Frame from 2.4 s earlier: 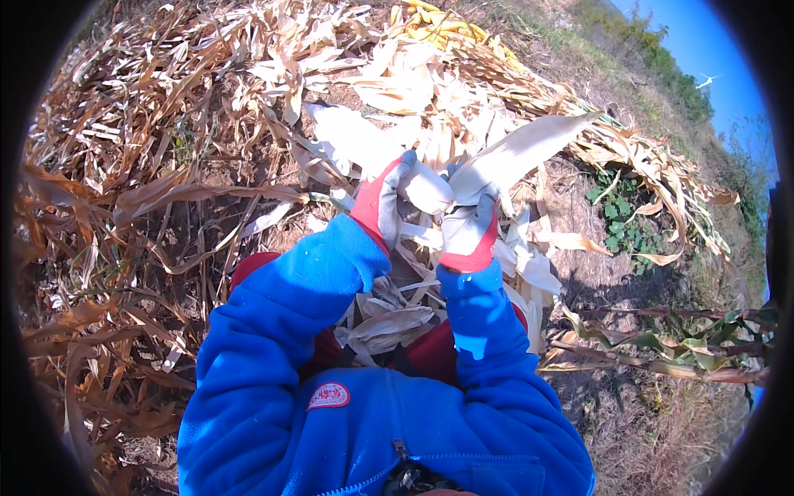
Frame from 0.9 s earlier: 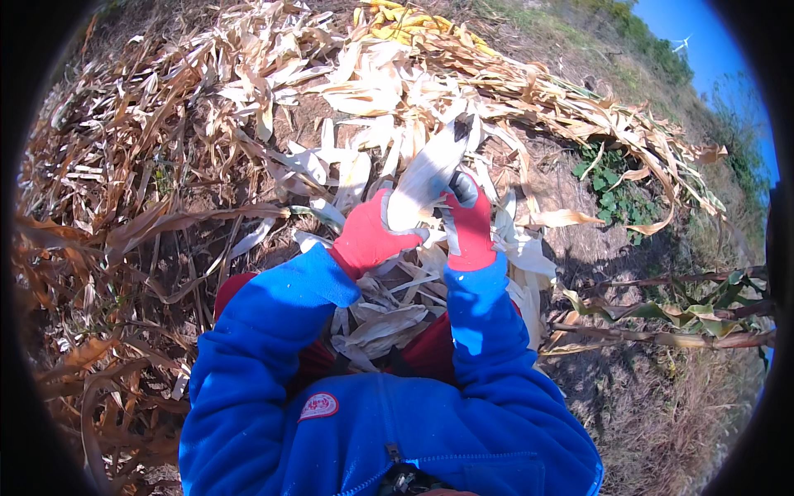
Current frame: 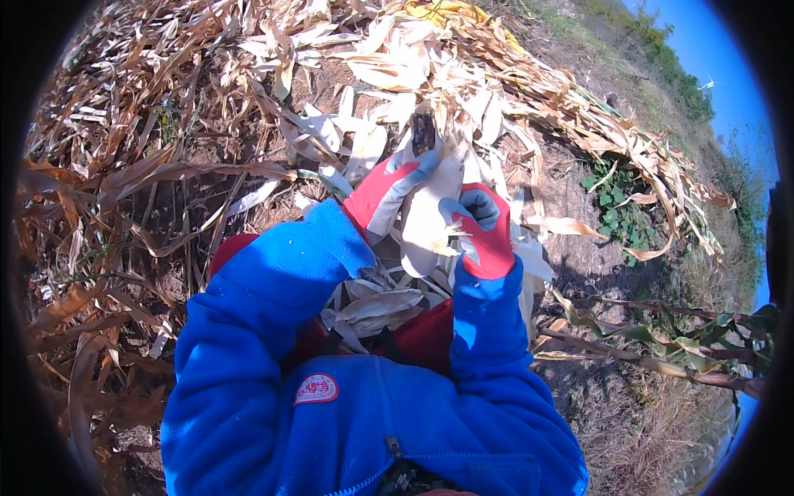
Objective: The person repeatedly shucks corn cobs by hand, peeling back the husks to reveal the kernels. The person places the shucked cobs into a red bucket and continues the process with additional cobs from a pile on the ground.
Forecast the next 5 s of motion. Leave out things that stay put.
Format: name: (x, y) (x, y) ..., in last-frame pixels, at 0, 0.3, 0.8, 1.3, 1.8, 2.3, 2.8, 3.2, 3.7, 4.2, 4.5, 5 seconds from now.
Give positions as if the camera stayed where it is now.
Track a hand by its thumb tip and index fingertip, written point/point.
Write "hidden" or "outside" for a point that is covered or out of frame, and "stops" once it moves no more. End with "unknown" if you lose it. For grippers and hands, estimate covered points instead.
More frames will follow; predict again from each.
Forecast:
yellow corn cob with pale husk: (428, 192) (411, 208) (440, 225) (359, 113) (375, 137) (422, 131) (457, 145) (473, 182) (483, 146) (463, 156) (401, 121) (396, 114)
left hand: (427, 156)/(450, 165) (386, 111)/(405, 135) (460, 217)/(471, 217) (369, 94)/(387, 94) (382, 128)/(394, 124) (422, 145)/(440, 154) (443, 160)/(462, 179) (466, 204)/(474, 215) (452, 204)/(435, 152) (463, 203)/(467, 181) (416, 131)/(428, 138) (413, 133)/(423, 136)
right hand: (447, 208)/(451, 207) (493, 208)/(497, 207) (518, 182)/(513, 175) (455, 158)/(490, 114) (392, 168)/(393, 162) (505, 168)/(502, 199) (546, 167)/(515, 141) (500, 162)/(458, 143) (477, 164)/(484, 149) (510, 168)/(503, 165) (570, 183)/(543, 157) (446, 159)/(440, 150)

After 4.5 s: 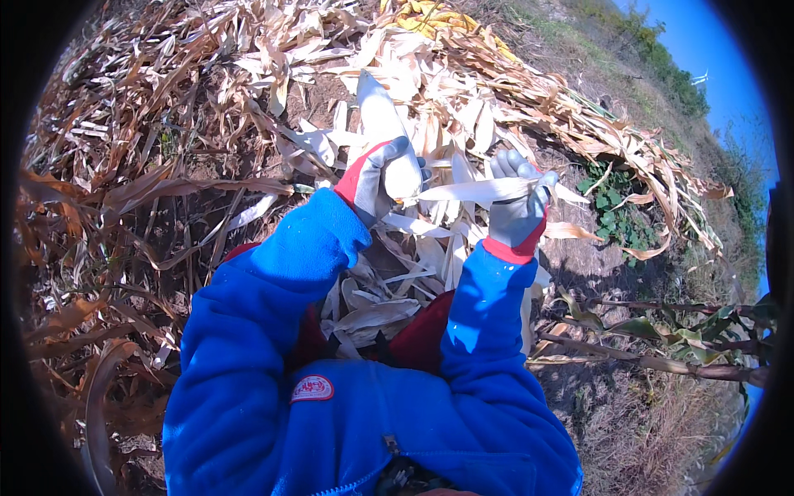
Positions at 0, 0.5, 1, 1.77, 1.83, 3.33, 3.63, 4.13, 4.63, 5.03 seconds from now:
yellow corn cob with pale husk: (387, 134) (382, 127) (418, 136) (432, 129) (439, 138) (451, 174) (440, 162) (399, 158) (312, 118) (357, 144)
left hand: (401, 143)/(414, 149) (398, 144)/(409, 147) (421, 167)/(418, 152) (427, 175)/(413, 142) (432, 191)/(413, 145) (402, 204)/(409, 152) (422, 221)/(430, 189) (403, 149)/(418, 156) (324, 101)/(330, 106) (374, 151)/(380, 137)
right hand: (554, 184)/(526, 160) (432, 168)/(426, 160) (431, 173)/(422, 167) (514, 167)/(481, 147) (503, 161)/(466, 148) (510, 176)/(502, 163) (492, 172)/(486, 157) (528, 176)/(527, 185) (489, 162)/(473, 145) (446, 158)/(430, 144)

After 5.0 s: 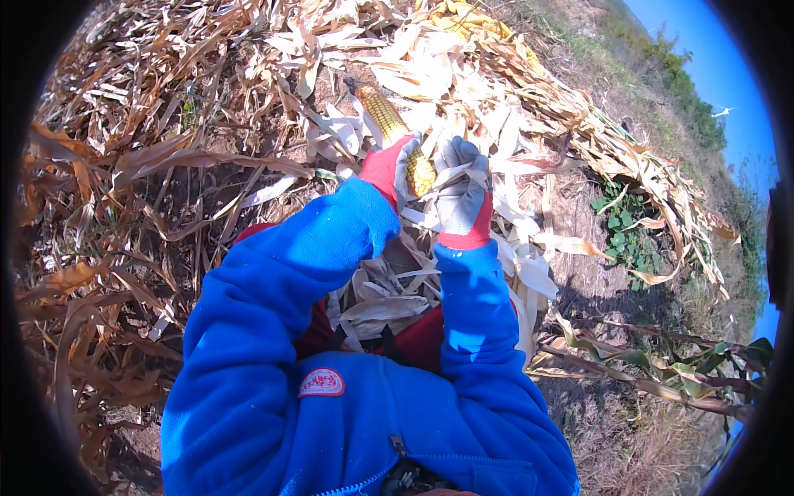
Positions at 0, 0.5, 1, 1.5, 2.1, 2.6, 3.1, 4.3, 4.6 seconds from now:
yellow corn cob with pale husk: (392, 136) (442, 156) (464, 177) (472, 183) (476, 180) (485, 180) (398, 125) (428, 146) (445, 151)
left hand: (409, 146)/(416, 133) (447, 152)/(462, 163) (461, 178)/(477, 194) (455, 219)/(460, 200) (434, 197)/(446, 150) (462, 227)/(464, 188) (412, 124)/(423, 126) (426, 132)/(454, 151) (438, 144)/(465, 161)
right hand: (480, 163)/(465, 147) (495, 187)/(489, 214) (596, 210)/(567, 179) (490, 177)/(478, 160) (535, 187)/(522, 171) (542, 189)/(529, 163) (561, 203)/(549, 182) (481, 177)/(477, 187) (563, 200)/(558, 186)

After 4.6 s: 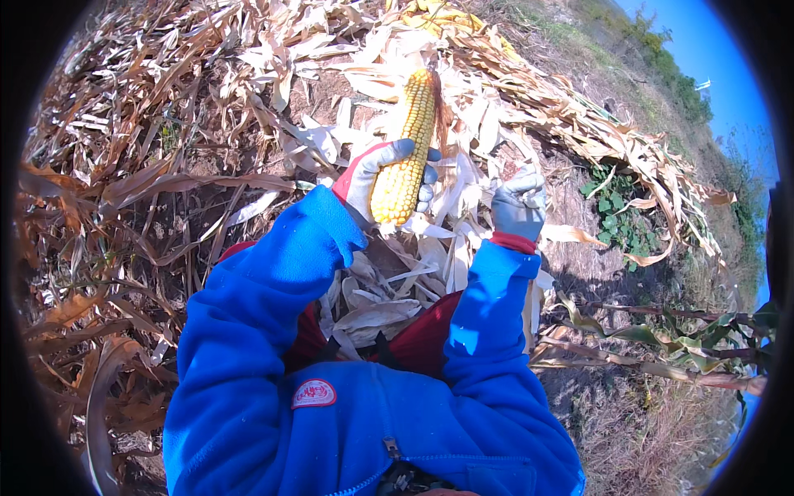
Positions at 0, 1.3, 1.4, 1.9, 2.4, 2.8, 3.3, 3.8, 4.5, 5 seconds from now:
yellow corn cob with pale husk: (407, 149) (413, 178) (419, 194) (444, 166) (339, 124) (359, 139) (405, 131) (394, 244) hidden hidden
left hand: (398, 143)/(429, 157) (398, 152)/(436, 188) (415, 168)/(442, 198) (431, 212)/(413, 174) (359, 119)/(368, 117) (378, 138)/(391, 140) (413, 167)/(395, 150) (338, 119)/(343, 116) (283, 100)/(294, 96) (203, 93)/(231, 86)
right hand: (539, 183)/(532, 169) (462, 142)/(419, 145) (452, 148)/(415, 153) (487, 155)/(469, 144) (513, 161)/(487, 142) (444, 159)/(426, 153) (432, 173)/(410, 174) (411, 182)/(400, 179) (355, 238)/(348, 238) (341, 244)/(347, 232)

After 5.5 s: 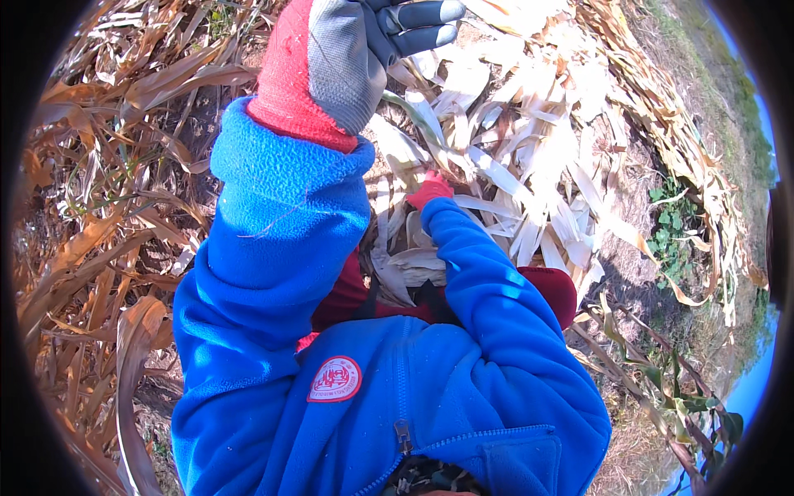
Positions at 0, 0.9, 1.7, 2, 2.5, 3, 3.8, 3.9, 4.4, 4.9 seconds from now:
large corn ear in cream husk: (399, 151) (543, 71) (565, 94) (597, 128) (591, 257) (566, 224) (536, 218) (534, 218) (474, 172) (491, 173)
left hand: outside (558, 112)/(523, 60) (536, 10)/(557, 13) (618, 174)/(621, 118) (573, 256)/(590, 293) (560, 264)/(571, 241) (534, 200)/(556, 204) (537, 197)/(559, 195) (467, 139)/(501, 140) (503, 169)/(523, 171)
right hand: (407, 199)/(428, 174) (508, 160)/(565, 127) (610, 197)/(606, 168) (641, 179)/(632, 150) (665, 224)/(652, 179) (616, 188)/(592, 150) (610, 194)/(600, 182) (625, 216)/(603, 180) (535, 207)/(526, 196) (527, 240)/(518, 199)

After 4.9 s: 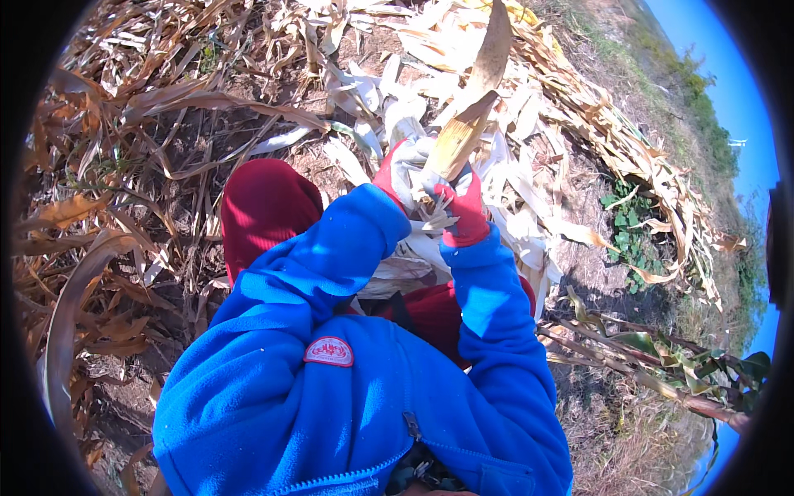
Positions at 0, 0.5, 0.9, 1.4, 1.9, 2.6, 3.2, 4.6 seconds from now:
large corn ear in cream husk: (407, 143) (438, 124) (481, 152) (473, 184) (481, 187) (482, 174) (492, 185) (479, 194)
left hand: (418, 140)/(436, 142) (421, 129)/(444, 126) (431, 155)/(488, 181) (458, 211)/(467, 199) (445, 231)/(465, 200) (465, 224)/(464, 171) (467, 235)/(471, 188) (470, 231)/(477, 198)
right hand: (438, 177)/(427, 152) (543, 161)/(541, 180) (558, 158)/(518, 131) (510, 149)/(517, 141) (527, 164)/(534, 164) (539, 161)/(536, 149) (547, 166)/(541, 157) (527, 157)/(525, 150)

